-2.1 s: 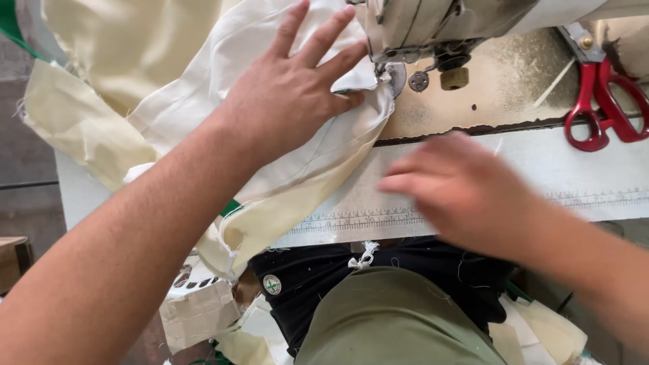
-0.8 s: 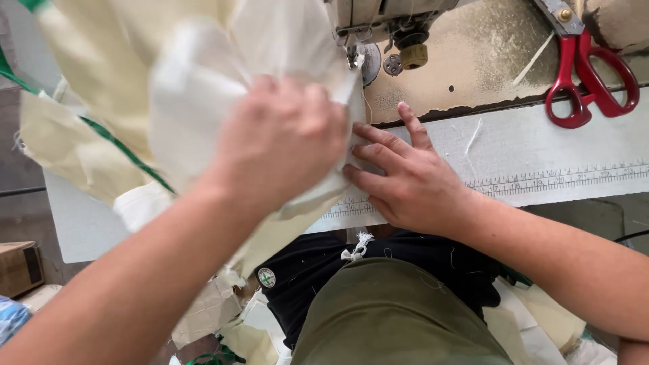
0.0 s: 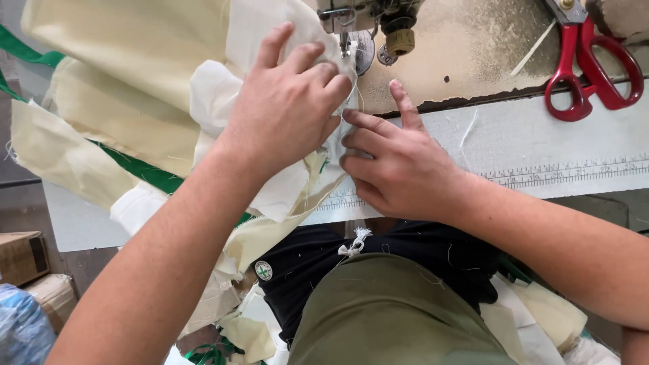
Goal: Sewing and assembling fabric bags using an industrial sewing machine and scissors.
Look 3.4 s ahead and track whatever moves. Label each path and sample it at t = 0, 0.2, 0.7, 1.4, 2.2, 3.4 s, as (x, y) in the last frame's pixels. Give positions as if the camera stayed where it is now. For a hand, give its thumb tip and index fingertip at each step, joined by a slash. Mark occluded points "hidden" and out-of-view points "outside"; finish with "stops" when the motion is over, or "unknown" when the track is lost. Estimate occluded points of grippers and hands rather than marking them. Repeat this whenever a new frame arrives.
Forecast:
left hand: (338, 111)/(332, 87) (325, 78)/(320, 57) (315, 82)/(314, 57) (266, 54)/(271, 53) (328, 71)/(314, 71) (330, 76)/(325, 66)
right hand: (354, 173)/(354, 169) (354, 160)/(345, 158) (347, 137)/(348, 145) (340, 153)/(338, 125) (338, 160)/(337, 114) (326, 168)/(336, 108)

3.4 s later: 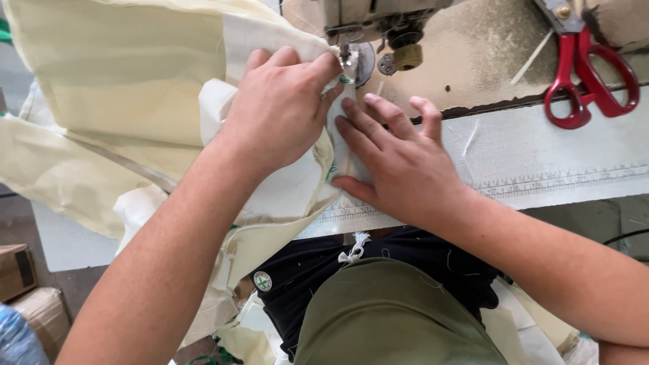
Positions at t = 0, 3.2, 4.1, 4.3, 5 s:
cream and white fabric bag with green handles: (188, 122) (175, 126) (169, 142) (154, 182) (171, 138)
left hand: (335, 86)/(330, 76) (349, 106)/(348, 73) (294, 159)/(291, 70) (198, 41)/(220, 48) (298, 105)/(315, 51)
right hand: (332, 178)/(341, 118) outside (481, 259)/(484, 206) (362, 218)/(349, 188) (335, 206)/(326, 209)

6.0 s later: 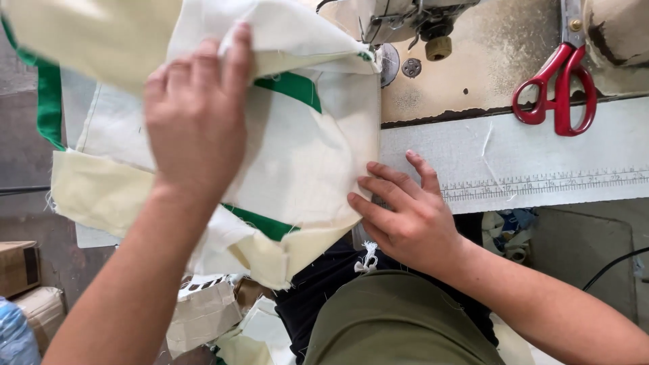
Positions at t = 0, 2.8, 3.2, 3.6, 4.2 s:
cream and white fabric bag with green handles: (223, 127) (243, 145) (231, 137) (237, 134) (235, 126)
left hand: (227, 63)/(239, 25) (351, 284)/(348, 274) (328, 145)/(328, 156) (379, 181)/(355, 140) (376, 188)/(362, 132)
right hand: (362, 205)/(353, 201) (398, 153)/(413, 112) (378, 161)/(362, 160) (371, 167)/(366, 155) (368, 166)/(368, 161)

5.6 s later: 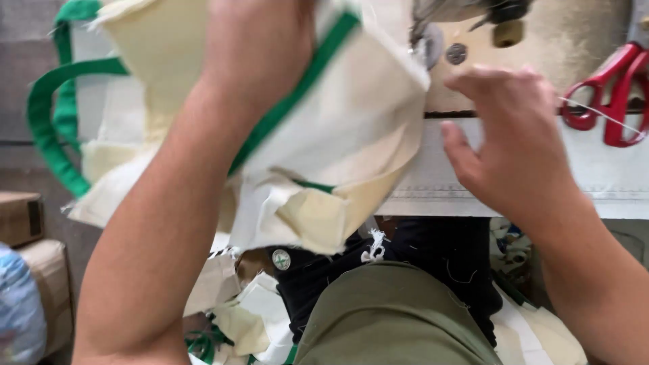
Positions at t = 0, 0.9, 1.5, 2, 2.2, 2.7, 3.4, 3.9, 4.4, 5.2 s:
cream and white fabric bag with green handles: (243, 127) (232, 124) (253, 117) (249, 108) (252, 101) (258, 99) (274, 104) (276, 98) (264, 98) (265, 89)
left hand: (323, 52)/(339, 68) (325, 165)/(278, 94) (370, 160)/(377, 91) (372, 206)/(391, 97) (371, 206)/(387, 97) (334, 42)/(316, 17) (368, 207)/(384, 196) (397, 121)/(408, 105) (386, 135)/(411, 98) (389, 135)/(410, 101)
right hand: (433, 135)/(433, 98) (382, 247)/(379, 231) (385, 247)/(373, 233) (402, 230)/(393, 210) (383, 209)/(407, 150) (384, 215)/(398, 161) (398, 205)/(413, 183) (403, 213)/(415, 194) (389, 213)/(395, 173) (391, 203)/(405, 177)

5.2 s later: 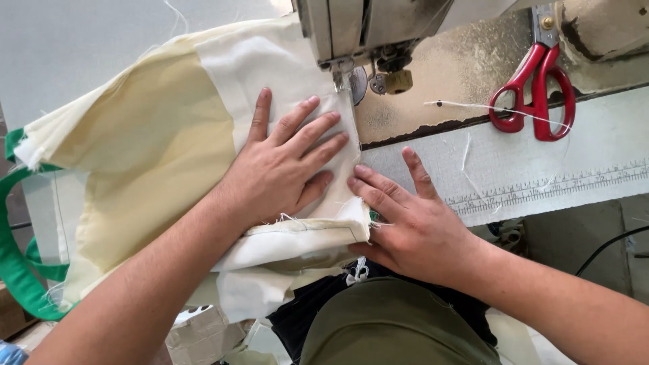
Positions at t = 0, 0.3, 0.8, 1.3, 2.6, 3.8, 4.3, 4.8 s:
cream and white fabric bag with green handles: (198, 162) (197, 143) (168, 183) (161, 176) (218, 184) (226, 176) (222, 179) (217, 174)
left hand: (333, 173)/(346, 137) (330, 151)/(346, 110) (211, 223)/(206, 214) (191, 211)/(143, 198) (218, 250)/(223, 196) (283, 147)/(294, 132) (315, 258)/(320, 246) (333, 268)/(329, 249)
right hand: (344, 244)/(354, 214) (344, 220)/(340, 182) (341, 247)/(318, 232) (288, 237)/(301, 232) (351, 286)/(330, 266) (349, 240)/(358, 184) (355, 235)/(377, 199) (371, 227)/(367, 172)

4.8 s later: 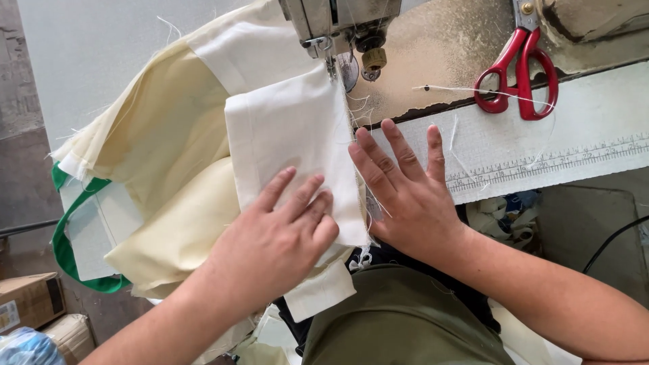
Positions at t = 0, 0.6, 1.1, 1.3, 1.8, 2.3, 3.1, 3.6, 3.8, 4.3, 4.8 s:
cream and white fabric bag with green handles: (218, 152) (218, 157) (214, 154) (214, 150) (207, 128) (212, 136) (201, 155) (208, 152) (209, 154) (207, 155) (209, 147)
left hand: (324, 239)/(321, 223) (331, 174)/(337, 148) (337, 167)/(348, 129) (333, 166)/(339, 138) (323, 148)/(333, 114) (347, 207)/(344, 128) (312, 192)/(304, 162) (340, 187)/(315, 164) (340, 196)/(339, 148) (343, 212)/(334, 139) (320, 161)/(319, 157)
right hand: (363, 207)/(354, 150) (366, 212)/(353, 172) (379, 211)/(359, 169) (369, 206)/(355, 165) (349, 179)/(345, 138) (369, 164)/(353, 128) (350, 208)/(345, 210) (365, 210)/(362, 217) (360, 218)/(359, 217) (358, 217)/(364, 227) (367, 219)/(374, 225)

